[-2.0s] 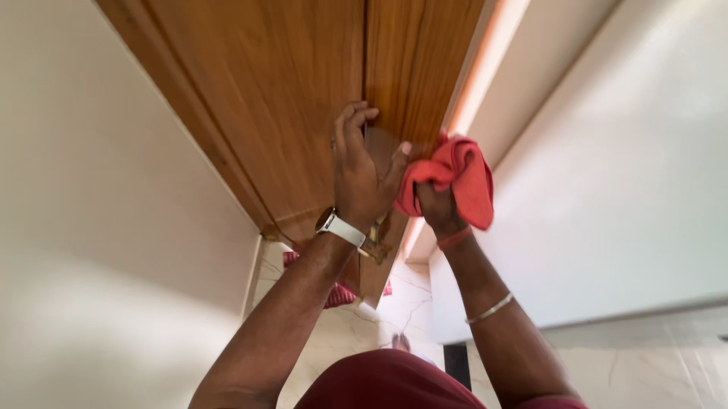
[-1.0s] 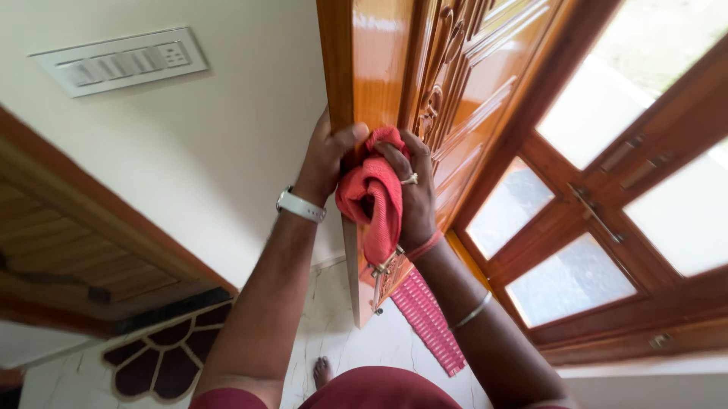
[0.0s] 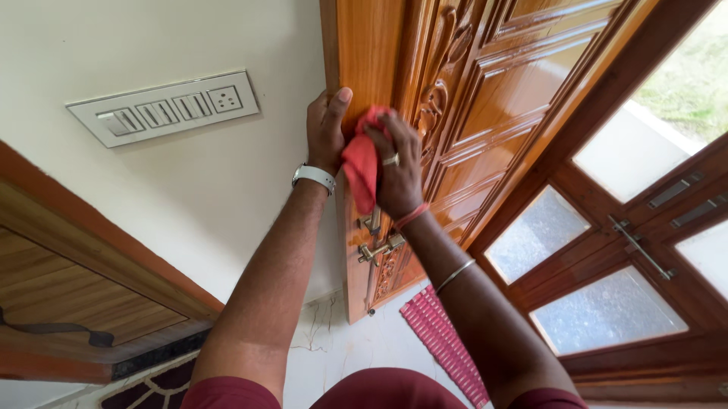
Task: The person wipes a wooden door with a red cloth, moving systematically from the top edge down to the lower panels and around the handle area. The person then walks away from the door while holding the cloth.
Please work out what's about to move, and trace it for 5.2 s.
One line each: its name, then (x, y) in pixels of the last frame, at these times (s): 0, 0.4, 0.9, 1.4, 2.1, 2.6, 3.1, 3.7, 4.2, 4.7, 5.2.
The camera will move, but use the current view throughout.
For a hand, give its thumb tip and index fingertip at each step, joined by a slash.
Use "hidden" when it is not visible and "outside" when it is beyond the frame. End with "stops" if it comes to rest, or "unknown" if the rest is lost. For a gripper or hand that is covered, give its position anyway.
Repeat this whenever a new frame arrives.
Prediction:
red cloth: (363, 159) (351, 114) (357, 163) (364, 157) (366, 151) (383, 87) (378, 98) (361, 125) (344, 126) (341, 62) (355, 112)
carved wooden door: (449, 148) (423, 131) (413, 124) (435, 107) (434, 86) (441, 91) (437, 94) (430, 94) (418, 97) (440, 80) (444, 97)
left hand: (343, 93)/(348, 106) (334, 79)/(340, 97) (326, 75)/(322, 99) (320, 68)/(315, 94) (307, 61)/(304, 92) (314, 62)/(312, 90) (316, 58)/(315, 89) (319, 58)/(319, 86) (321, 61)/(317, 89) (322, 68)/(322, 72) (312, 68)/(315, 93)
right hand: (352, 159)/(367, 127) (343, 108)/(358, 81) (350, 157)/(359, 132) (362, 153)/(358, 133) (370, 141)/(358, 123) (380, 84)/(390, 56) (382, 87)/(383, 65) (370, 114)/(365, 94) (353, 119)/(349, 100) (354, 48)/(346, 27) (370, 106)/(359, 85)

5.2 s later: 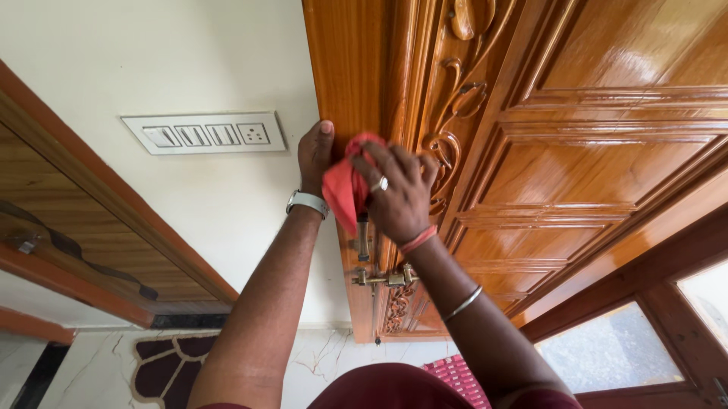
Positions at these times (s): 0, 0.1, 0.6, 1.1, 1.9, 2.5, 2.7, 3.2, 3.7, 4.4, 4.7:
red cloth: (347, 182) (350, 158) (355, 206) (348, 193) (358, 211) (359, 199) (341, 193) (385, 254) (397, 212) (346, 227) (363, 231)
carved wooden door: (472, 182) (477, 184) (461, 190) (452, 212) (451, 204) (461, 176) (464, 180) (483, 176) (484, 173) (473, 182) (469, 179)
left hand: (324, 123)/(330, 145) (327, 126)/(339, 142) (324, 125)/(322, 145) (328, 135)/(337, 147) (344, 203)/(349, 203) (343, 201)/(347, 192) (358, 190)/(360, 188) (340, 206)/(348, 196) (340, 207)/(349, 199) (338, 197)/(364, 192) (333, 198)/(350, 186)
right hand: (370, 177)/(355, 155) (367, 148)/(362, 124) (364, 203)/(358, 184) (364, 186)/(354, 172) (361, 208)/(364, 192) (367, 197)/(366, 176) (354, 193)/(348, 169) (392, 249)/(388, 231) (413, 206)/(402, 186) (356, 227)/(347, 198) (361, 233)/(362, 201)

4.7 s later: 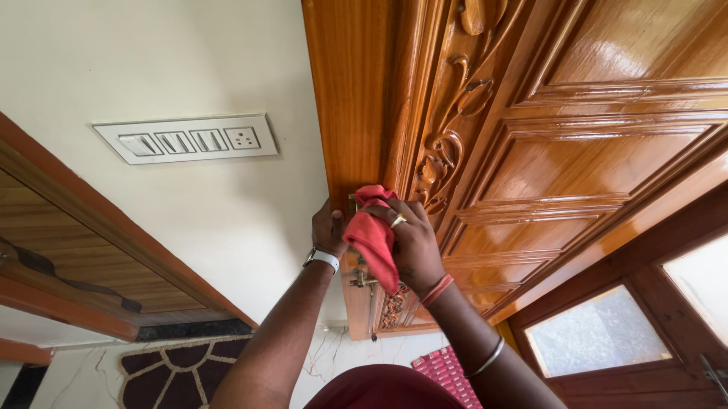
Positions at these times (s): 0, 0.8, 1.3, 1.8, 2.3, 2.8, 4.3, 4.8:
red cloth: (372, 236) (360, 225) (370, 237) (339, 251) (359, 241) (331, 245) (388, 205) (390, 250)
left hand: (334, 201)/(350, 188) (329, 199)/(356, 194) (348, 206)/(360, 197) (364, 226)/(379, 227) (389, 234)/(396, 237) (366, 222)/(366, 230) (339, 209)/(349, 194) (341, 206)/(350, 198)
right hand: (369, 239)/(370, 205) (362, 236)/(362, 191) (376, 245)/(369, 208) (360, 265)/(341, 216) (387, 250)/(380, 213) (355, 240)/(354, 206) (378, 239)/(360, 212) (404, 246)/(394, 228)

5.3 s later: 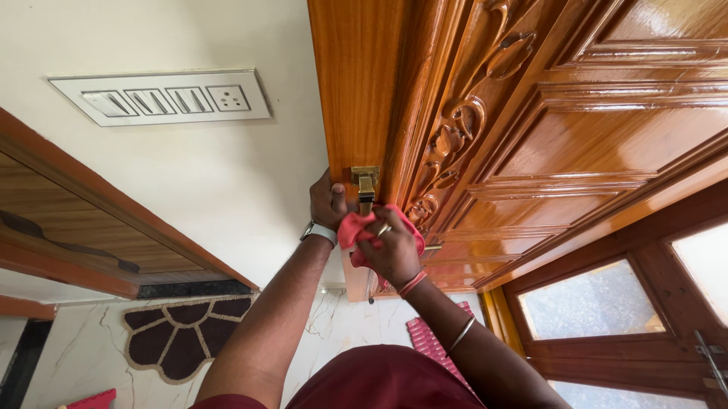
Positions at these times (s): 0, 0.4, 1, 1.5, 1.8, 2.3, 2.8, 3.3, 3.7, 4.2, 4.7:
red cloth: (370, 233) (373, 234) (386, 249) (380, 269) (400, 227) (398, 228) (403, 228) (427, 240) (428, 222) (438, 151) (447, 210)
carved wooden door: (478, 153) (476, 152) (482, 154) (484, 161) (478, 162) (479, 159) (485, 161) (485, 157) (494, 165) (503, 168) (515, 157)
left hand: (341, 181)/(349, 161) (339, 183)/(349, 166) (341, 183)/(347, 164) (341, 184)/(347, 164) (340, 186)/(349, 168) (340, 186)/(349, 166) (341, 185)/(348, 167) (342, 188)/(349, 175) (356, 189)/(329, 163) (384, 165)/(359, 131) (376, 166)/(369, 130)
right hand: (362, 240)/(363, 224) (366, 238)/(374, 228) (378, 252)/(381, 244) (378, 249)/(388, 241) (402, 232)/(413, 214) (386, 233)/(382, 220) (383, 239)/(385, 235) (438, 207)/(438, 196) (430, 213)/(418, 191) (434, 153)/(435, 120) (448, 197)/(444, 190)

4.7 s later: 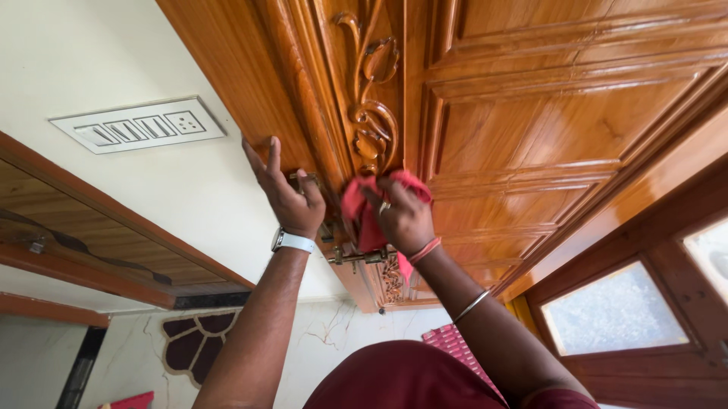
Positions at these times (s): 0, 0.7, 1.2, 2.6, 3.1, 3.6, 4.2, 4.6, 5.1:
red cloth: (373, 209) (392, 217) (401, 132) (447, 194) (504, 131) (559, 128) (604, 133) (503, 162) (634, 139)
carved wooden door: (432, 153) (439, 152) (429, 149) (451, 135) stops
left hand: (296, 171)/(271, 139) (291, 172)/(272, 138) (283, 178)/(265, 143) (397, 164)/(403, 128) (399, 176)/(397, 141) (398, 175)/(399, 140) (398, 180)/(400, 146) (414, 173)/(413, 133) (425, 122)/(429, 76)
right hand: (373, 196)/(368, 190) (404, 229)/(383, 205) (419, 139)/(405, 86) (430, 204)/(456, 161) (453, 129)/(462, 73) (500, 121)/(528, 76) (581, 117)/(633, 72) (437, 172)/(467, 117) (619, 121)/(667, 91)

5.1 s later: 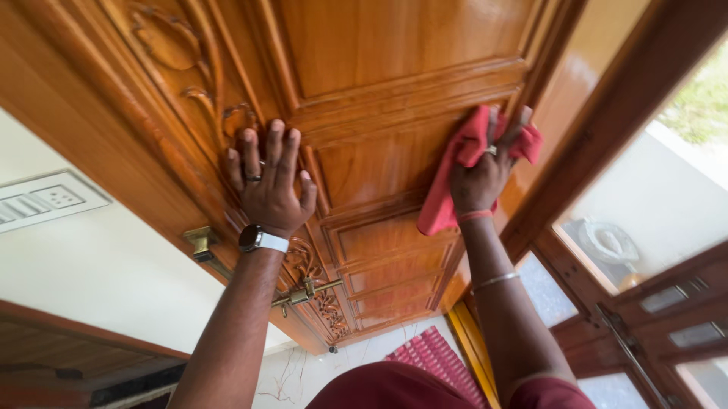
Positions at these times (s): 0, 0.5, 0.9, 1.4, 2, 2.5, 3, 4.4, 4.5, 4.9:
red cloth: (474, 159) (380, 177) (486, 143) (380, 194) (443, 147) (400, 200) (427, 190) (436, 219) (451, 213) (367, 227)
left hand: (299, 168)/(291, 129) (313, 169)/(294, 133) (298, 170)/(293, 133) (302, 169)/(295, 133) (302, 175)/(296, 139) (302, 173)/(297, 138) (306, 175)/(299, 140) (308, 183)/(306, 151) stops
right hand: (461, 146)/(485, 120) (331, 192)/(315, 163) (485, 121)/(494, 109) (334, 202)/(325, 176) (429, 129)/(466, 100) (370, 217)/(363, 189) (405, 180)/(429, 148) (441, 208)/(488, 197) (455, 196)/(495, 184) (349, 235)/(363, 199)

